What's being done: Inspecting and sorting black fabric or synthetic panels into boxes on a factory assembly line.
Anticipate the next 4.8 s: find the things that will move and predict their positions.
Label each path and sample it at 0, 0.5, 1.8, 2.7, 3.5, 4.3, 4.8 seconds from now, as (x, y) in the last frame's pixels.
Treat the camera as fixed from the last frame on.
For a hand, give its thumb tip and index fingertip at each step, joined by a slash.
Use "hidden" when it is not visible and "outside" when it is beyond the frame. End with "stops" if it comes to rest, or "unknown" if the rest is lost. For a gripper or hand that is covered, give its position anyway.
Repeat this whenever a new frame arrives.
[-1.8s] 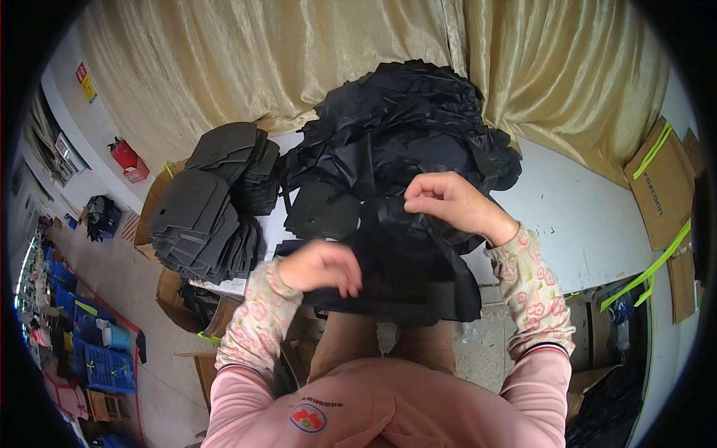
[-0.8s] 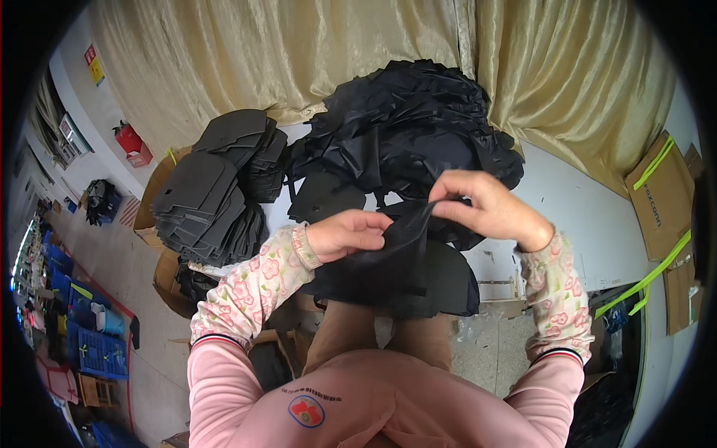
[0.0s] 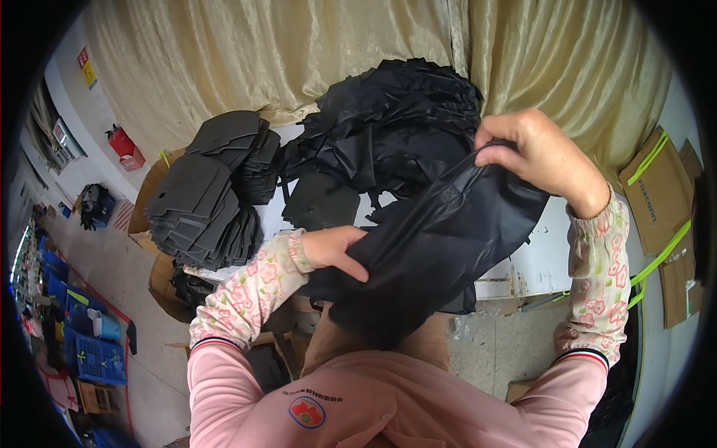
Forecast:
long black fabric piece with strap: (439, 244) (382, 227) (348, 266) stops
dark gray slotted panel: (322, 202) (322, 202) (321, 201) (362, 189) (377, 218) (423, 273) (420, 271)
left hand: (366, 281)/(391, 257) (264, 222)/(266, 217) (295, 233)/(301, 206) (323, 231)/(327, 213) (325, 256)/(343, 219) (288, 261)/(288, 255) (406, 292)/(417, 288)
right hand: (487, 162)/(490, 150) (501, 226)/(501, 220) (342, 260)/(341, 257) (358, 236)/(362, 235) (416, 240)/(405, 221) (459, 287)/(461, 280) (462, 283)/(463, 276)

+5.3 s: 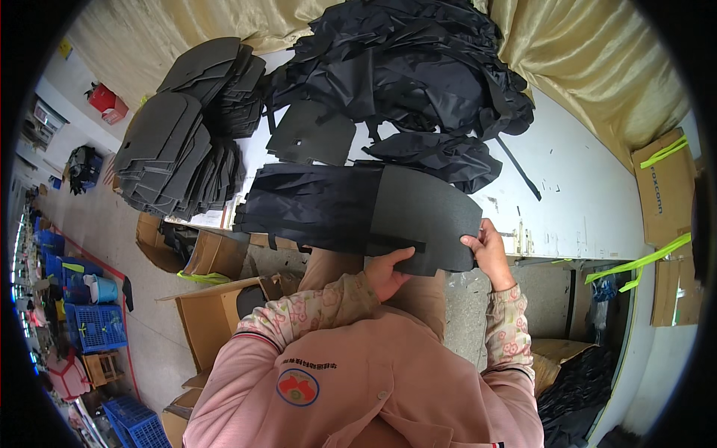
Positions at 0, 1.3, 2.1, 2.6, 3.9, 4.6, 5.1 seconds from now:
dark gray slotted panel: (423, 221) (434, 235) stops
long black fabric piece with strap: (437, 157) (444, 148) (419, 175) (412, 166) (411, 181) (351, 199) (372, 196)
left hand: (412, 249)/(419, 243) (417, 173)/(403, 126) (410, 232)/(410, 191) (385, 168)/(394, 152) (389, 132)/(402, 106) (331, 165)/(340, 138) (274, 206)/(299, 189)
right hand: (463, 239)/(469, 228) (443, 111)/(457, 119) (409, 152)/(385, 116) (466, 105)/(469, 101) (393, 95)/(392, 83) (391, 162)/(391, 150) (466, 134)/(459, 126)

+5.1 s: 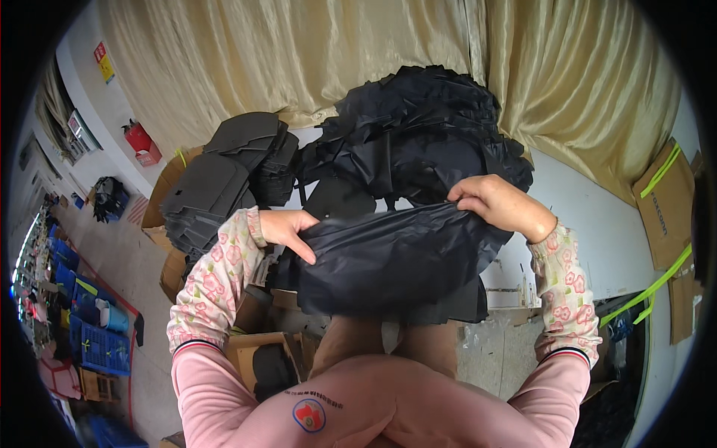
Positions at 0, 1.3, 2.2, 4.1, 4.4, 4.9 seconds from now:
long black fabric piece with strap: (392, 258) (380, 278) (360, 271) (365, 266) stops
dark gray slotted panel: (339, 197) (339, 197) (338, 206) (411, 259) (436, 275) (433, 278)
left hand: (312, 264)/(332, 252) (308, 276)/(311, 265) (333, 240)/(334, 225) (272, 220)/(266, 208) (242, 236)/(234, 229) (416, 313)/(430, 317)
right hand: (463, 205)/(458, 199) (438, 342)/(425, 312) (386, 246)/(377, 249) (448, 280)/(449, 272) (467, 300)/(473, 293) (473, 296)/(473, 289)

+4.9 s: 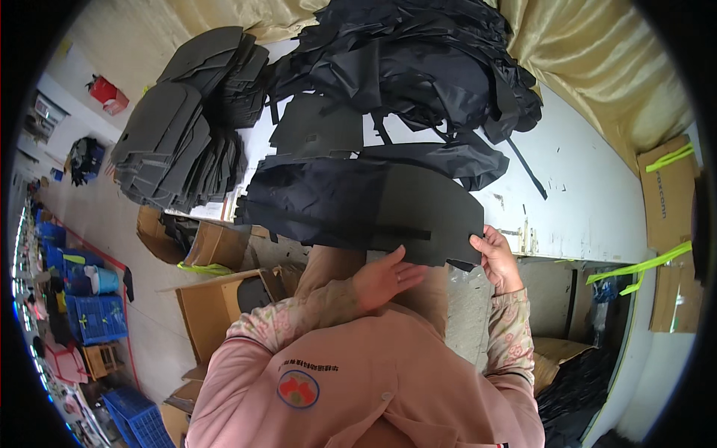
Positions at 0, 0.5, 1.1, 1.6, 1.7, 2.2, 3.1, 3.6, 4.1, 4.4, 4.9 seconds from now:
long black fabric piece with strap: (448, 159) (448, 159) (448, 159) (467, 147) (499, 141) (560, 167) (376, 184) (367, 210) (344, 208) (335, 214) (219, 255)
left hand: (407, 254)/(422, 258) (419, 244)/(425, 238) (420, 304)/(437, 285) (415, 254)/(426, 202) (425, 206)/(423, 140) (442, 128)/(458, 87) (255, 150)/(256, 141) (265, 221)/(275, 210) (251, 191)/(263, 179) (341, 153)/(360, 128) (321, 162)/(323, 141)
right hand: (472, 238)/(472, 228) (467, 239)/(477, 226) (488, 212)/(493, 207) (482, 150)/(490, 142) (465, 138)/(476, 131) (421, 110)/(423, 97) (529, 150)/(528, 142) (456, 268)/(456, 246) (423, 266)/(417, 224) (355, 186)/(349, 154) (379, 178)/(371, 181)

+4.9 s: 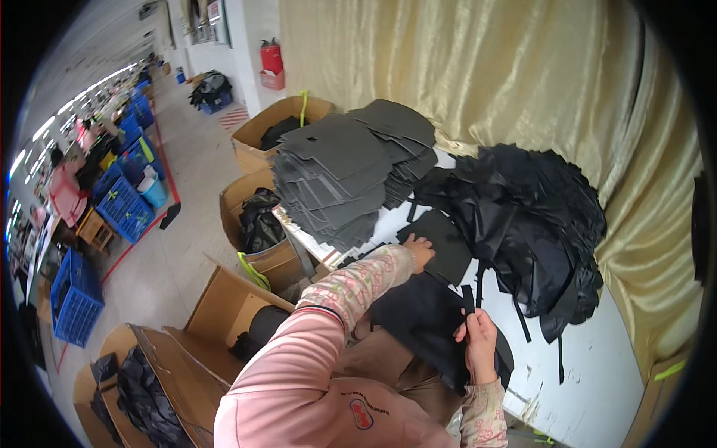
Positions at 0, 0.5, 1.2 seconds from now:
dark gray slotted panel: (439, 245) (496, 258) (509, 304)
left hand: (420, 271)/(432, 255) (455, 268)/(469, 243) (454, 302)/(484, 288)
right hand: (472, 314)/(463, 313) (476, 291)/(475, 296) (476, 302)/(479, 296)

